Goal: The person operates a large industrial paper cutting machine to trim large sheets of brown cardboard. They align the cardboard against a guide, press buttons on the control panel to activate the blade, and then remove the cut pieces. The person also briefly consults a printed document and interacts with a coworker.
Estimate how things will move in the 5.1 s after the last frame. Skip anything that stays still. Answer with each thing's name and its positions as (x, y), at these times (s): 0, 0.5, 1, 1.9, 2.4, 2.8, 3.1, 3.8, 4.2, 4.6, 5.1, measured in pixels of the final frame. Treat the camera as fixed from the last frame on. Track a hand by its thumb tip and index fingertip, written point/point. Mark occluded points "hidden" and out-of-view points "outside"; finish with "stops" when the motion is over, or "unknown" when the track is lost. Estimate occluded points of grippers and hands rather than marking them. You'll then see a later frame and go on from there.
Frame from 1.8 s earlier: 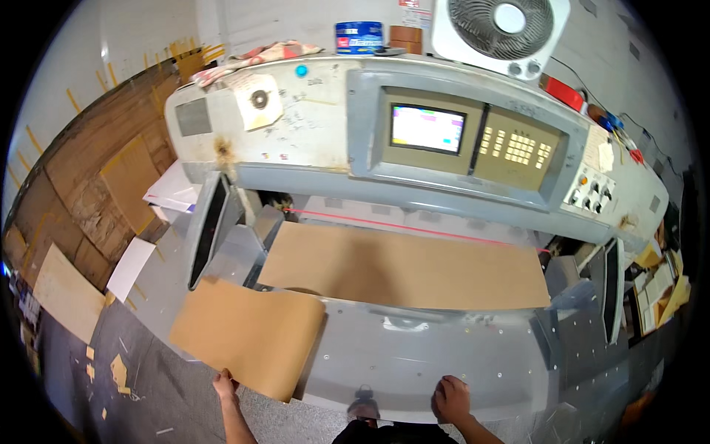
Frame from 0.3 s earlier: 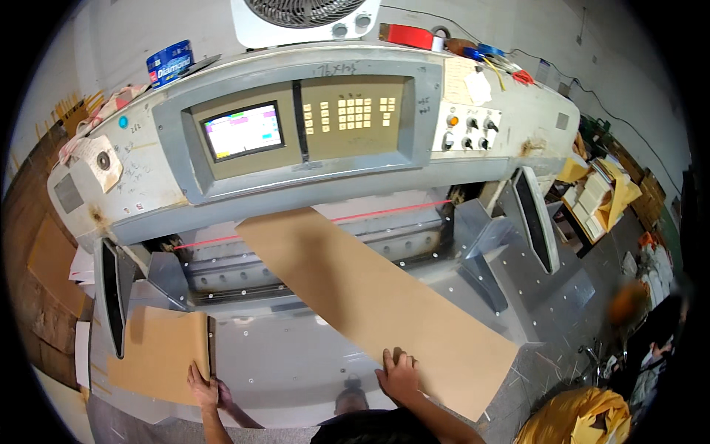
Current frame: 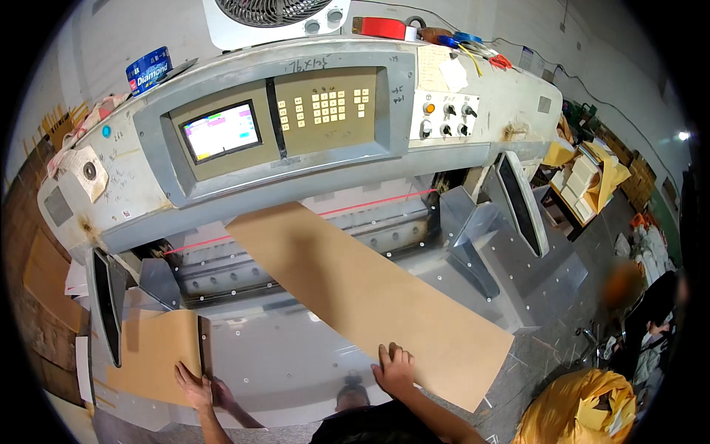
long flat brown cardboard sheet: (368, 300) (371, 296) (423, 286) (448, 264) (450, 261) (447, 264) (447, 263) (449, 267) (449, 269) (448, 262) (449, 257)
left hand: (202, 379)/(177, 363) (254, 368)/(233, 354) (424, 354)/(423, 335) (439, 335)/(435, 309) (431, 310)/(422, 289) (434, 322)/(426, 299) (431, 316)/(425, 294) (349, 371)/(340, 357) (384, 356)/(378, 338) (447, 365)/(450, 343) (449, 366)/(453, 345)
right hand: (374, 366)/(383, 347) (402, 366)/(413, 347) (455, 360)/(469, 348) (463, 367)/(476, 352) (450, 346)/(467, 331) (454, 346)/(469, 332) (451, 341)/(466, 328) (454, 334)/(468, 320) (462, 353)/(480, 342) (465, 365)/(483, 355) (462, 362)/(479, 348)

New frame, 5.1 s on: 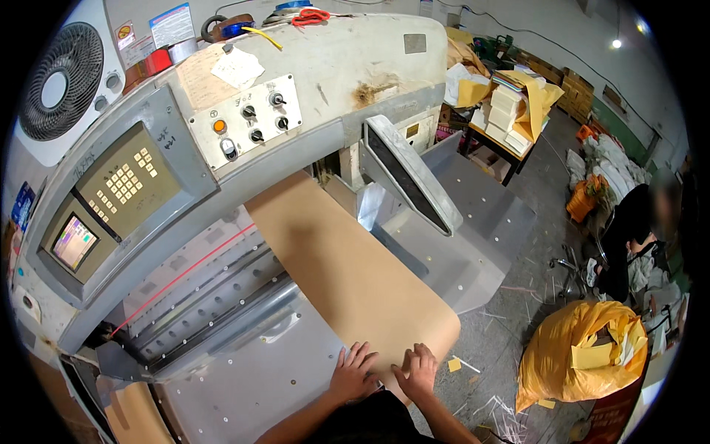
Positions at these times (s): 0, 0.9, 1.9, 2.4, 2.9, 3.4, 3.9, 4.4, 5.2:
long flat brown cardboard sheet: (339, 264) (328, 281) (283, 326) (247, 329) (260, 323) (261, 324) (279, 321) (279, 317) (273, 318)
folded brown paper stack: (133, 414) (133, 414) (133, 414) (133, 414) (141, 431) (163, 410) (162, 418) (156, 426) (150, 422)
left hand: (378, 378)/(376, 355) (351, 358)/(339, 335) (339, 378)/(323, 359) (260, 395)/(248, 390) outside (221, 425)/(214, 424) outside outside (308, 366)/(292, 354)
right hand: (395, 369)/(410, 351) (372, 375)/(382, 355) (368, 356)/(373, 337) (372, 347)/(375, 329) (394, 334)/(399, 317) (390, 334)/(400, 323) (398, 333)/(402, 320) (395, 336)/(399, 323) (388, 343)/(394, 323)

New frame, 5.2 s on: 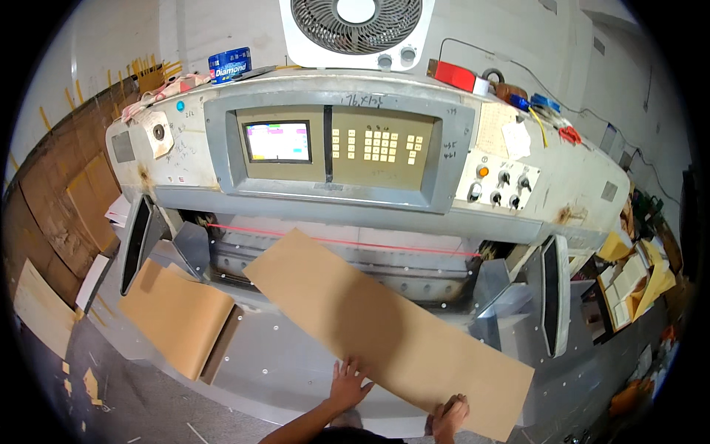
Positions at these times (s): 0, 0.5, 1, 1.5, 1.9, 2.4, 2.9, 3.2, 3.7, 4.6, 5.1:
long flat brown cardboard sheet: (384, 331) (435, 329) (463, 331) (477, 333) (481, 336) (474, 335) (459, 326) (454, 314) (428, 335) stops
left hand: (371, 384)/(368, 366) (399, 359)/(398, 343) (422, 391)/(423, 369) (415, 361)/(418, 338) (417, 344)/(420, 320) (417, 369)/(424, 349) (325, 395)/(321, 378) (281, 394)/(274, 382) stops
right hand: (440, 408)/(458, 396) (430, 423)/(447, 416) (429, 428)/(447, 424) (432, 398)/(447, 391) (426, 390)/(445, 380) (426, 399)/(444, 390) (426, 398)/(446, 388) (428, 361)/(448, 347) (381, 190)/(387, 174) (374, 188)/(382, 172) (372, 184)/(379, 170)

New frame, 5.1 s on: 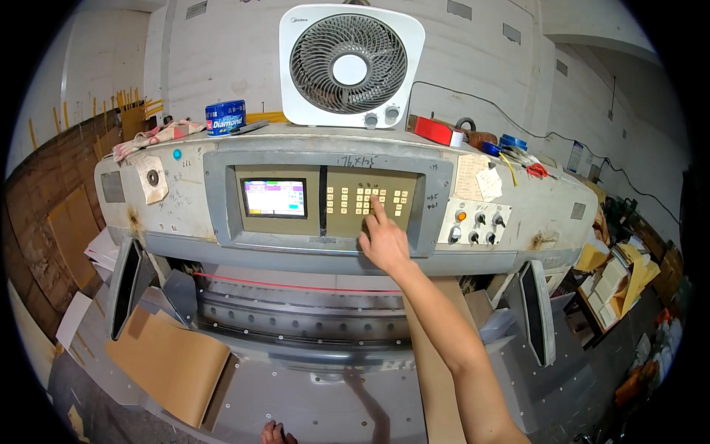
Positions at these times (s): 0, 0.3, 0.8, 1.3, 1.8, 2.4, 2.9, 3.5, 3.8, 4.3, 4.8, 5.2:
long flat brown cardboard sheet: (433, 357) (433, 357) (433, 357) (433, 357) (433, 357) (433, 357) (460, 351) (456, 348) (466, 348) (471, 351) (476, 352) (481, 352)
left hand: (288, 434)/(280, 424) (288, 435)/(279, 424) (288, 434)/(280, 425) (287, 434)/(279, 424) (287, 435)/(280, 425) (324, 431)/(320, 418) (405, 279)/(400, 246) (408, 325)/(408, 299) (424, 436)/(430, 414) (422, 443)/(426, 426) (422, 433)/(428, 413) (423, 421)/(426, 400)
right hand: (365, 236)/(370, 223) (361, 233)/(366, 222) (359, 233)/(365, 219) (355, 235)/(360, 221) (373, 251)/(381, 242) (410, 362)/(416, 351) (439, 436)/(458, 425) (438, 434)/(457, 422) (439, 423)/(457, 412) outside/(457, 440) outside outside/(455, 439)

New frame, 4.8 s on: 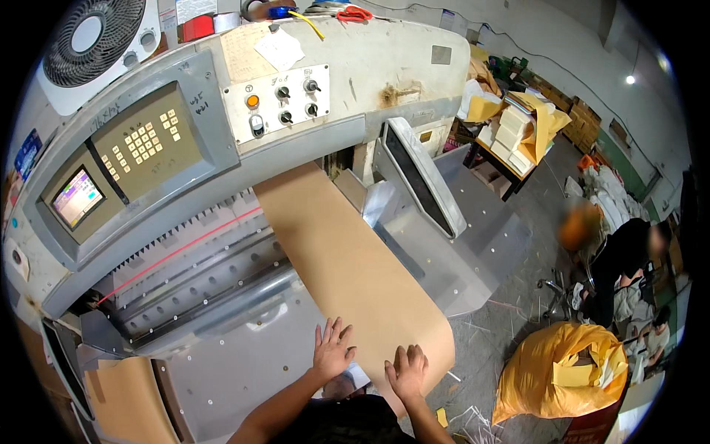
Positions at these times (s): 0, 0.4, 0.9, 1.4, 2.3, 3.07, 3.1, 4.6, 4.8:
left hand: (355, 351)/(349, 327) (349, 337)/(340, 313) (347, 334)/(337, 308) (338, 327)/(329, 303) (338, 326)/(330, 303) (340, 328)/(332, 305) (341, 328)/(332, 305) outside outside
right hand: (386, 365)/(402, 348) (376, 360)/(393, 344) (381, 364)/(400, 349) (368, 360)/(386, 342) (368, 360)/(387, 341) (366, 366)/(384, 346) (365, 368)/(383, 347) (372, 374)/(377, 371) (375, 367)/(377, 369)

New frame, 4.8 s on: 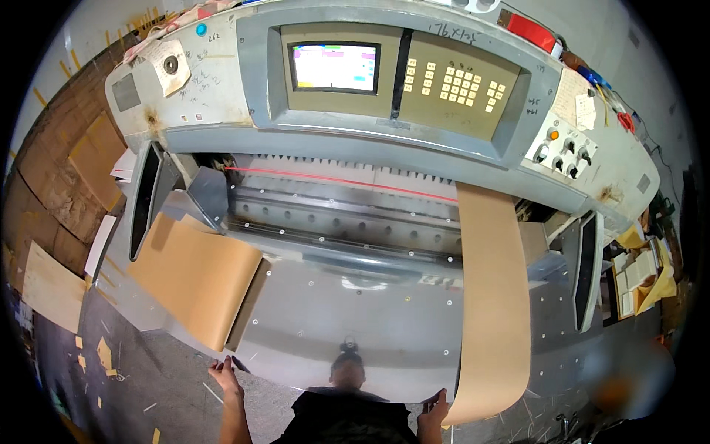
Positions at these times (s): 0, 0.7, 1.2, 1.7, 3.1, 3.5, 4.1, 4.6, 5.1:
long flat brown cardboard sheet: (495, 277) (495, 277) (495, 277) (495, 277) (425, 312) (434, 301) (411, 295) (398, 303) (399, 318)
left hand: (226, 358)/(219, 359) (226, 349)/(231, 351) (224, 348)/(230, 350) (226, 348)/(232, 350) (404, 384)/(415, 361) (410, 330)/(408, 306) (398, 332)/(388, 307) (382, 355)/(377, 329) (378, 373)/(389, 344)
right hand: (446, 390)/(442, 392) (438, 390)/(442, 389) (429, 393)/(429, 393) (431, 397)/(426, 396) (438, 398)/(461, 380) (454, 389)/(479, 376) (450, 372)/(471, 357) (452, 366)/(474, 344) (443, 383)/(454, 359)

